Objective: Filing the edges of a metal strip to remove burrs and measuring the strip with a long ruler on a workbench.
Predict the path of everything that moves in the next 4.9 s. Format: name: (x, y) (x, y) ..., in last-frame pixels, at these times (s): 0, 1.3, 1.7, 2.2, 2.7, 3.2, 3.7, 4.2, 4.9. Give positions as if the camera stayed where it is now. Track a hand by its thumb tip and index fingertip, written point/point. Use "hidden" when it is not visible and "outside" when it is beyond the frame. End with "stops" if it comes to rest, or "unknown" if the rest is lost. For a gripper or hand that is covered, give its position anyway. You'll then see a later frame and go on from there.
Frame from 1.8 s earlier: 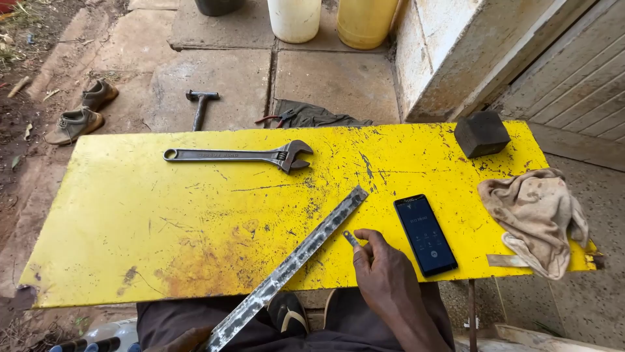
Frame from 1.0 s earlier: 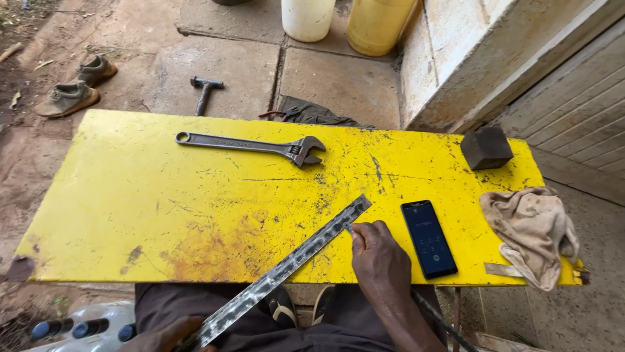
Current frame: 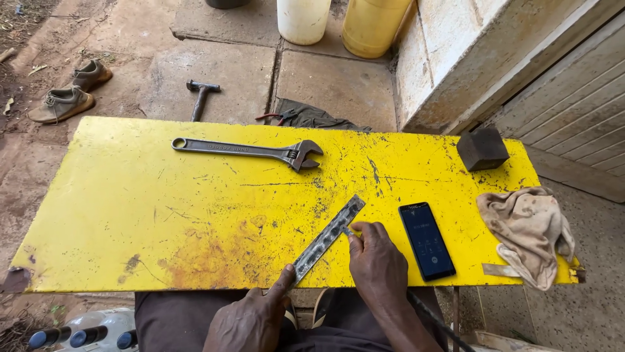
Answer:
flat mottled metal strip: (314, 251) (319, 246) (320, 246) (320, 246) (319, 246) (319, 245) (320, 241) (319, 240) (346, 213)
thin hacksaw blade: (349, 233) (409, 311) (413, 299) (411, 303) (410, 306) (423, 314) (357, 238) hidden hidden
left hand: (288, 304)/(292, 264) (289, 303)/(290, 263) (290, 301)/(293, 262) (289, 302)/(291, 264) (289, 303)/(290, 265) (287, 300)/(291, 264) (289, 294)/(288, 259) (301, 289)/(284, 268) (332, 265)/(345, 234)
right hand: (350, 238)/(354, 227) (340, 245)/(341, 232) (347, 233)/(349, 219) (342, 244)/(342, 228) (341, 241)/(340, 225) (344, 234)/(342, 224) (355, 246)/(352, 229) (356, 229)/(355, 215) (357, 228)/(359, 217)

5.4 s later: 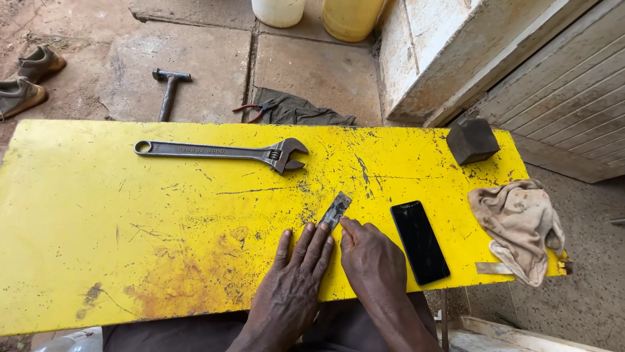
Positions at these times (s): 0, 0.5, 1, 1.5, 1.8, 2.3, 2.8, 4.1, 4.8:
left hand: (323, 293)/(334, 239) (320, 278)/(335, 238) (317, 280)/(335, 237) (318, 288)/(336, 238) (321, 288)/(337, 238) (318, 282)/(335, 240) (316, 281)/(336, 239) (318, 279)/(334, 237) (314, 285)/(335, 238)
right hand: (343, 234)/(347, 217) (342, 238)/(345, 218) (340, 237)/(344, 218) (342, 229)/(345, 212) (341, 228)/(344, 210) (342, 225)/(343, 209) (342, 227)/(344, 210) (337, 220)/(339, 205) (343, 225)/(345, 210)

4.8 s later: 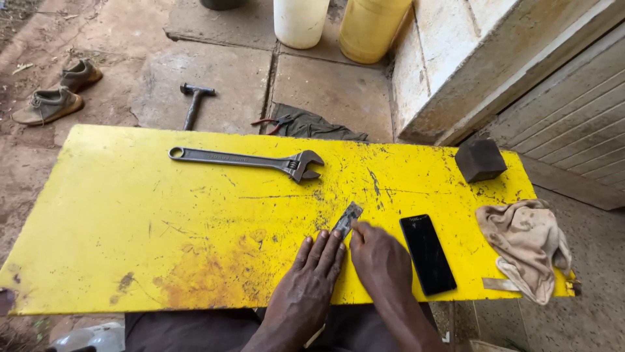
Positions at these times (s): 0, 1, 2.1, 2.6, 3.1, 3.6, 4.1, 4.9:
thin hacksaw blade: hidden hidden hidden hidden (403, 309) hidden hidden (366, 246)
right hand: (354, 234)/(356, 220) (357, 229)/(360, 219) (353, 239)/(355, 224) (357, 240)/(355, 228) (370, 237)/(360, 232) (356, 240)/(355, 225) (352, 239)/(350, 222) (357, 246)/(358, 235)

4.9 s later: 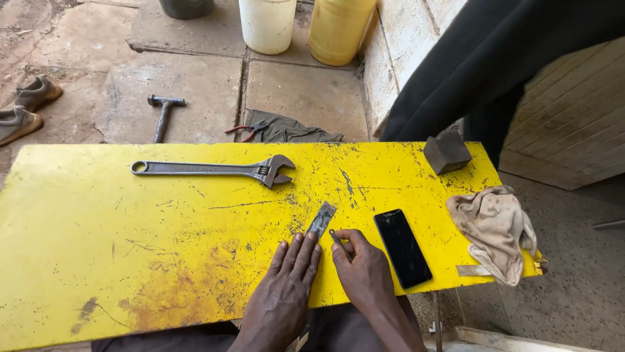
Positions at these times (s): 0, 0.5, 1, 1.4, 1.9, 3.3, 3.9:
black smartphone: (402, 248) (402, 248) (402, 248) (402, 248) (402, 248) (402, 248) (428, 243)
right hand: (334, 247)/(335, 236) (329, 240)/(332, 225) (328, 235)/(331, 224) (327, 233)/(331, 223) (327, 235)/(330, 223) (406, 255)/(431, 237) (438, 255)/(414, 242)

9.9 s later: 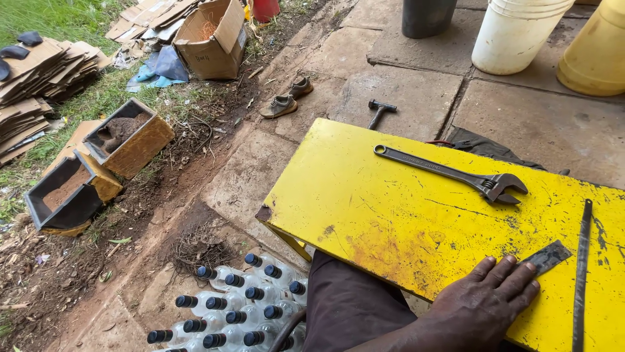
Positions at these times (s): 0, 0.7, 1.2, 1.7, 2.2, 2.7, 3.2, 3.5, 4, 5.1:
flat mottled metal strip: (545, 259) (521, 248) (534, 255) (537, 253) (532, 254) (536, 252) stops
thin hacksaw blade: (581, 280) (581, 280) (581, 280) (581, 280) (580, 290) (606, 320) outside outside outside outside
left hand: (512, 318)/(538, 286) (478, 310)/(517, 270) (494, 349)/(542, 281) (501, 330)/(537, 279) (495, 309)/(528, 279) (492, 322)/(534, 279) (502, 331)/(529, 275) (497, 319)/(526, 274) (496, 318)/(525, 275) (491, 321)/(527, 273)

